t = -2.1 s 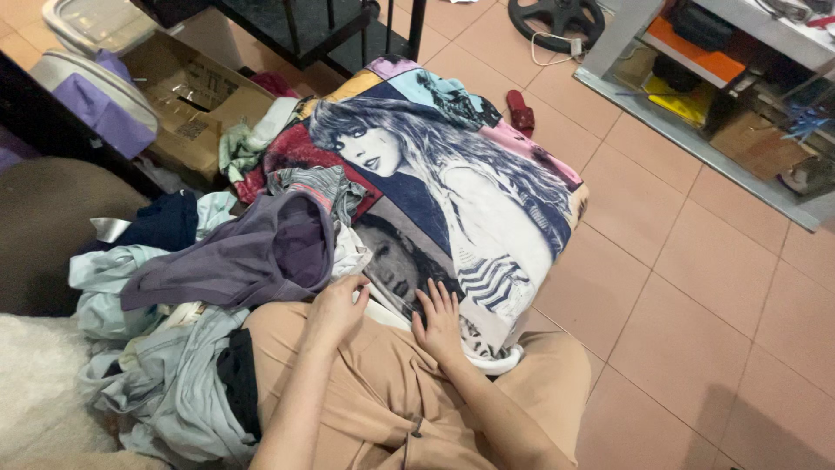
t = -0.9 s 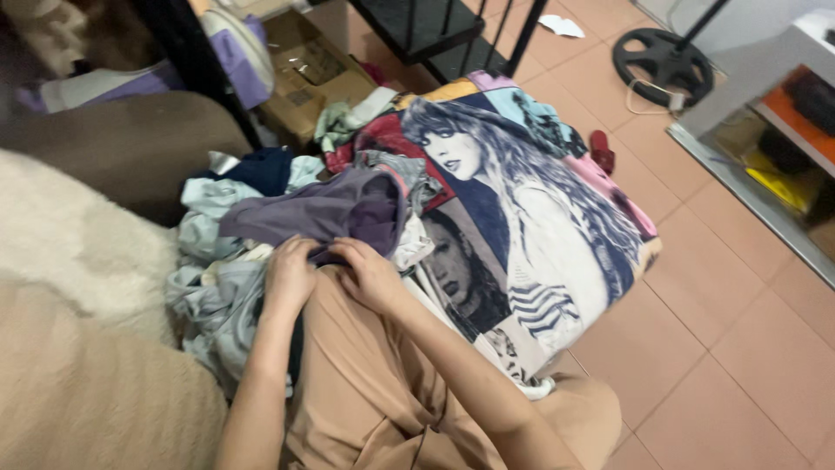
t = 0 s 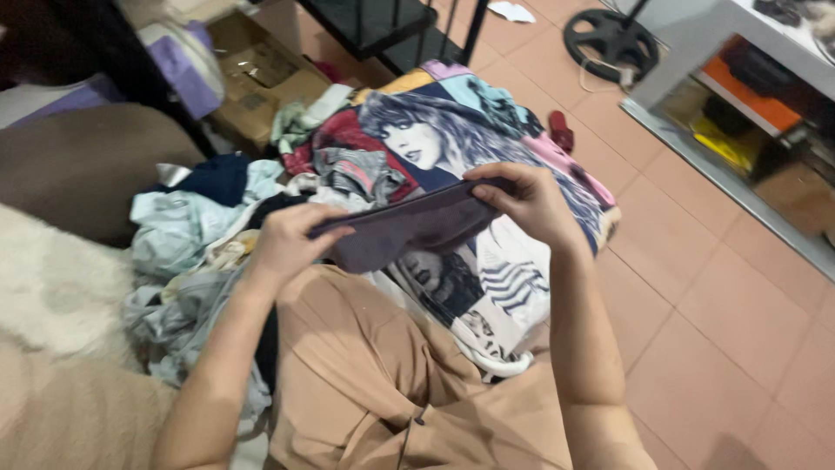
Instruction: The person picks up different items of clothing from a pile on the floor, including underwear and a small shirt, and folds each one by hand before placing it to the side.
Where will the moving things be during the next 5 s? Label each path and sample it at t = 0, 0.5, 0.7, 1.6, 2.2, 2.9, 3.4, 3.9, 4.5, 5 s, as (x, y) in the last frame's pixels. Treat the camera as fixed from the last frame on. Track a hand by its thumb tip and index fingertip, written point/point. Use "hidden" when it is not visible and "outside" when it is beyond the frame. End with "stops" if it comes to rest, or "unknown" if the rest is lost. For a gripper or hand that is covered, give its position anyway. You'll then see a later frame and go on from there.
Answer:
purple underwear: (402, 227) (500, 227) (526, 188) (484, 267) (481, 267) (485, 261) (486, 267) (492, 259) (485, 254) (488, 250)
left hand: (349, 229)/(343, 209) (452, 188)/(441, 177) (451, 223)/(458, 216) (467, 260)/(464, 248) (489, 221)/(478, 214) (473, 241)/(469, 210) (444, 306)/(451, 299) (467, 321)/(479, 290) (436, 279)/(444, 273) (468, 304)/(493, 279)
right hand: (476, 192)/(469, 177) (589, 212)/(590, 198) (589, 254)/(587, 241) (510, 281)/(519, 275) (505, 226)/(514, 228) (514, 259)/(538, 236) (510, 323)/(510, 315) (472, 319)/(481, 290) (522, 307)/(519, 296) (522, 291)/(525, 278)

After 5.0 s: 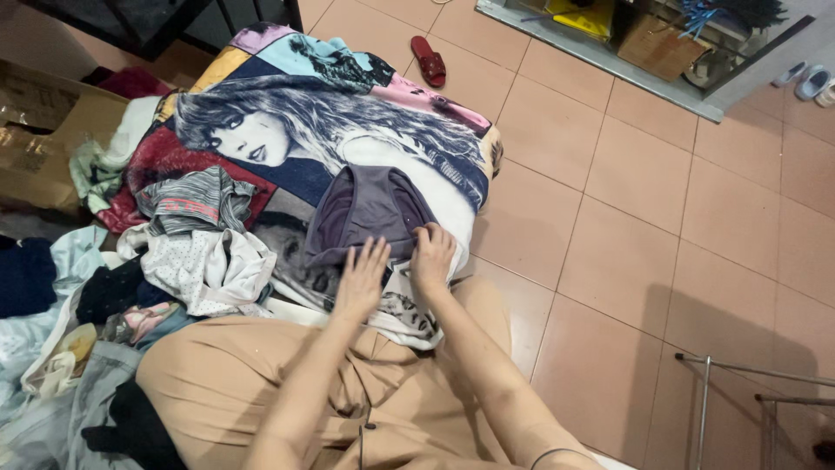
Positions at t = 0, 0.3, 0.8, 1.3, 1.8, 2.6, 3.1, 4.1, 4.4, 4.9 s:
purple underwear: (370, 217) (375, 219) (377, 216) (375, 219) (373, 215) (374, 196) (369, 217) (379, 199) (373, 184) (376, 200)
left hand: (372, 278)/(386, 244) (389, 282)/(383, 248) (335, 262)/(340, 242) (319, 238)/(308, 234) (339, 276)/(366, 261) (338, 219)/(331, 216) (367, 271)/(356, 235) (373, 243)/(369, 215) (356, 203)/(355, 194) (383, 232)/(382, 203)
right hand: (418, 244)/(416, 231) (379, 271)/(380, 242) (431, 255)/(429, 232) (438, 221)/(438, 215) (420, 259)/(405, 236) (417, 215)/(430, 206) (382, 262)/(391, 227) (394, 242)/(386, 215) (393, 203)/(391, 192) (394, 228)/(401, 197)

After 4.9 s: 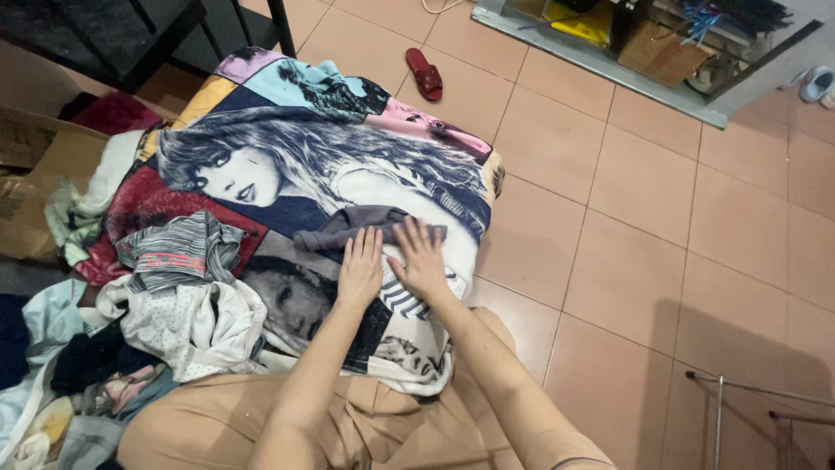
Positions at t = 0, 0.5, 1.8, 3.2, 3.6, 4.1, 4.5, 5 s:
purple underwear: (369, 227) (398, 243) (359, 304) (354, 284) (369, 294) (385, 290) (394, 319) (396, 283)
left hand: (377, 260)/(377, 230) (383, 246)/(375, 240) (354, 272)/(361, 253) (344, 275)/(353, 251) (339, 278)/(350, 251) (345, 271)/(373, 258) (389, 320)/(383, 316) (399, 336)/(387, 306)
right hand: (389, 256)/(397, 224) (432, 232)/(432, 215) (382, 354)/(363, 336) (369, 301)/(359, 288) (417, 264)/(414, 268) (378, 289)/(378, 274) (401, 328)/(395, 311) (407, 254)/(400, 245)

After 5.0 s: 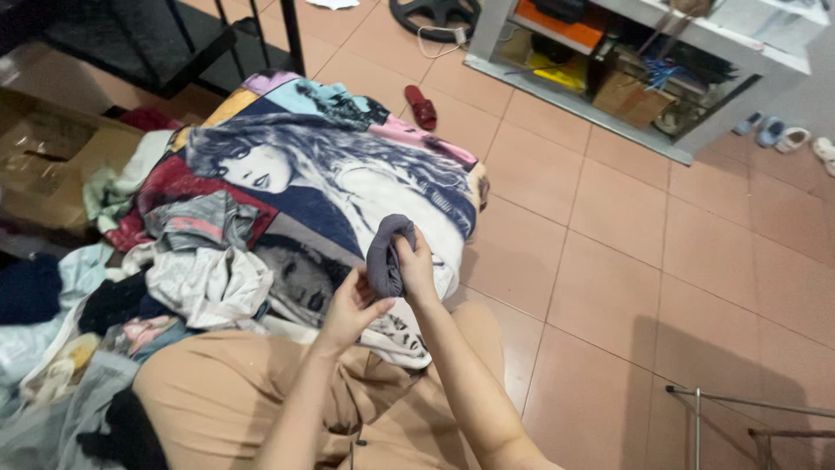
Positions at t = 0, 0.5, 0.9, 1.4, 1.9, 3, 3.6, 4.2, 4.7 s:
purple underwear: (388, 256) (357, 272) (328, 283) (367, 231) (360, 245) (358, 258) (389, 246) (350, 278) (377, 276)
left hand: (388, 297)/(379, 273) (353, 285)/(340, 260) (332, 286)/(313, 286) (373, 295)/(364, 297) (421, 289)/(418, 295) (359, 271)/(344, 269) (392, 283)/(382, 282) (332, 267)/(318, 275) (363, 271)/(358, 277)
right hand: (398, 233)/(393, 227) (359, 261)/(362, 245) (329, 287)/(329, 265) (376, 241)/(387, 230) (372, 258)/(374, 241) (367, 272)/(373, 257) (376, 249)/(384, 238) (363, 294)/(366, 275) (376, 277)/(371, 263)

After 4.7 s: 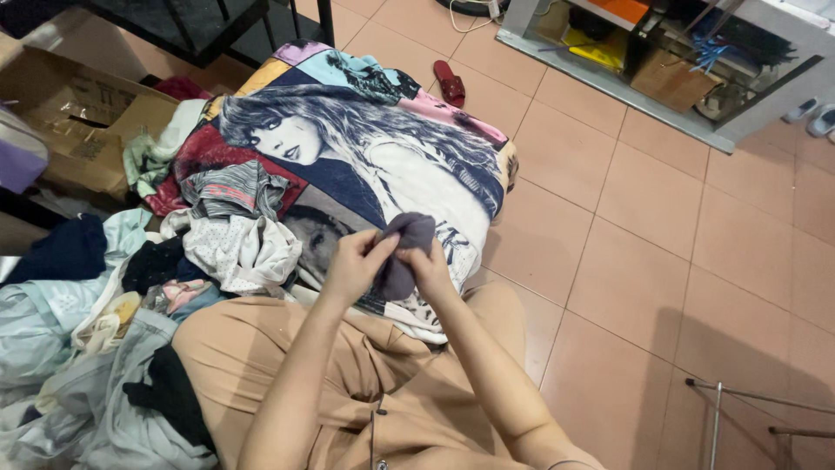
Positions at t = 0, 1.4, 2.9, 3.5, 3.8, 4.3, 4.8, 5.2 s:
purple underwear: (404, 252) (411, 244) (325, 192) stops
white dotted underwear: (241, 252) (241, 252) (235, 246) (361, 279) (388, 272) (399, 255) (427, 227) (425, 238)
left hand: (393, 245)/(388, 250) (393, 230)/(391, 233) (256, 270)/(254, 267) (268, 243)/(293, 243) (311, 228)/(329, 227) (348, 260)/(352, 249) (358, 237)/(365, 204) (326, 194)/(315, 200)
right hand: (405, 252)/(400, 238) (407, 250)/(404, 221) (304, 247)/(281, 226) (443, 214)/(448, 221) (440, 213)/(440, 211) (448, 243)/(467, 243) (498, 210)/(502, 208) (527, 220)/(534, 219)

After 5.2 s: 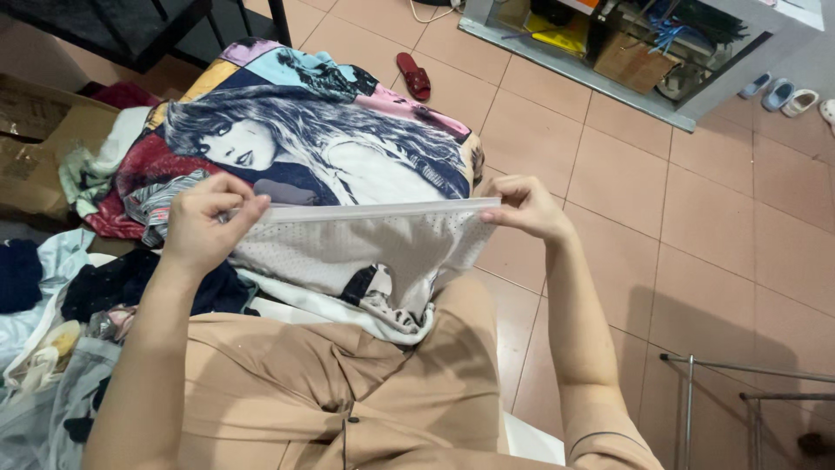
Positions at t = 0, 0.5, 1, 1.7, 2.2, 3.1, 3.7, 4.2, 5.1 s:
white dotted underwear: (365, 244) (367, 238) (368, 239) (337, 244) (372, 264) (311, 269) (341, 137) (326, 145) (326, 145)
grey striped underwear with pink band: (159, 202) (159, 202) (159, 202) (159, 202) (159, 202) (159, 202) (172, 203) (188, 203) (331, 232)
left hand: (265, 203)/(254, 209) (258, 243)/(249, 239) (259, 232)/(253, 222) (292, 217)/(277, 193) (337, 269)/(296, 253) (307, 277)/(310, 274) (209, 230)/(202, 207) (150, 181)/(147, 170) (201, 240)/(227, 222)
right hand: (479, 214)/(487, 213) (468, 213)/(463, 201) (470, 211)/(476, 201) (363, 204)/(342, 202) (427, 248)/(419, 241) (324, 332)/(303, 305) (351, 126)/(343, 119) (257, 149)/(243, 103) (424, 176)/(443, 180)

